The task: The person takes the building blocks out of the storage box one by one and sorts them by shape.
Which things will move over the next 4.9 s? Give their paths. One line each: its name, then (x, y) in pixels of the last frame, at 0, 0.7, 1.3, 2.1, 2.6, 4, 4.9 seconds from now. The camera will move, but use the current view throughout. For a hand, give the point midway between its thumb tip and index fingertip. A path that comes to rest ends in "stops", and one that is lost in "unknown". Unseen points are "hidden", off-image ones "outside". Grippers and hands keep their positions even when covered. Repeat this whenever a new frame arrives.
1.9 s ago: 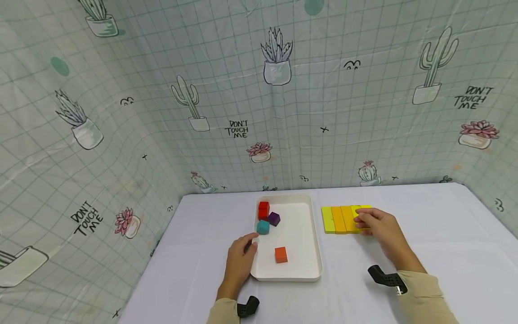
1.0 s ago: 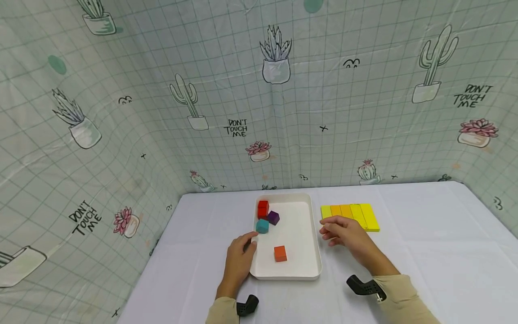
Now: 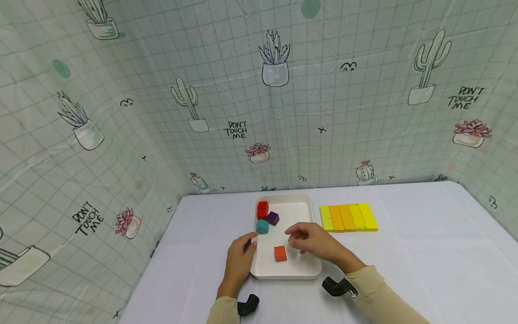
orange cube block: (280, 254) (280, 254) (280, 254) (282, 251) (290, 241) (326, 233) (330, 240)
right hand: (289, 237) (285, 247) (285, 251) (285, 249) (292, 238) (330, 229) (332, 236)

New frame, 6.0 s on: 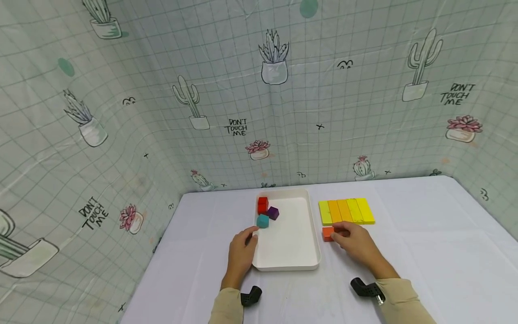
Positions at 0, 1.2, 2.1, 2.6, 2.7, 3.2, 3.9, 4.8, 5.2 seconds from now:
purple cube block: (274, 213) (274, 213) (274, 213) (273, 212) (274, 212) (272, 212) (273, 212) (291, 207) (306, 209)
right hand: (332, 230) (299, 206) (279, 211) (278, 213) (277, 212) (276, 211) (275, 211) (292, 204) (308, 203)

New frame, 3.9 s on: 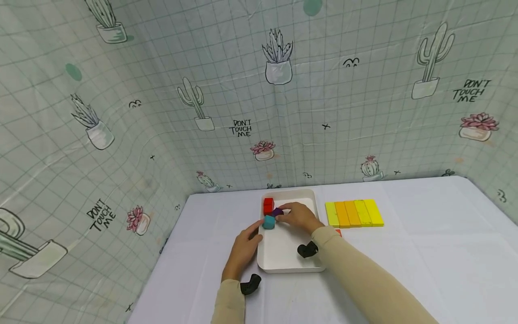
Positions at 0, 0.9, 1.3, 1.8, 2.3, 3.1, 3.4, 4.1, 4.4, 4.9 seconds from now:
purple cube block: (278, 213) (296, 208) (311, 211) (329, 215) (345, 216) (352, 219) (352, 225) (349, 234) stops
right hand: (280, 212) (297, 205) (314, 204) (332, 210) (348, 210) (356, 213) (355, 219) (352, 231) stops

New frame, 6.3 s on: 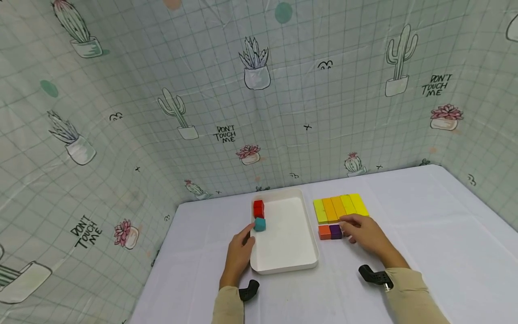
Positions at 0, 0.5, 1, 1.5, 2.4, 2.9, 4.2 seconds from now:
right hand: (340, 221) (344, 216) (344, 213) (336, 210) (299, 211) (279, 212) (265, 222)

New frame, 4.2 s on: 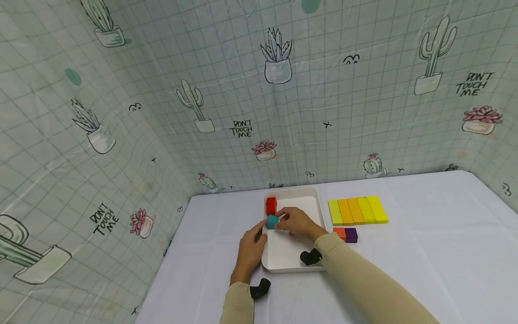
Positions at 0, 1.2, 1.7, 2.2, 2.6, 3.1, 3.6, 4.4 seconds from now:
teal cube block: (272, 221) (276, 222) (281, 218) (286, 218) (292, 217) (301, 219) (307, 220) (329, 221)
right hand: (277, 220) (278, 219) (282, 214) (288, 213) (293, 212) (303, 214) (310, 215) (333, 214)

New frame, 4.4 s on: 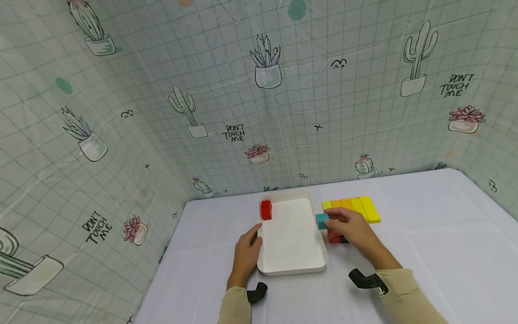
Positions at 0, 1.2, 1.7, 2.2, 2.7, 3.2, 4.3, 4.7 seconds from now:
teal cube block: (322, 221) (342, 223) (356, 224) (358, 231) (357, 234) stops
right hand: (326, 215) (345, 216) (357, 220) (361, 225) (359, 229) (358, 231) (358, 225) (361, 222)

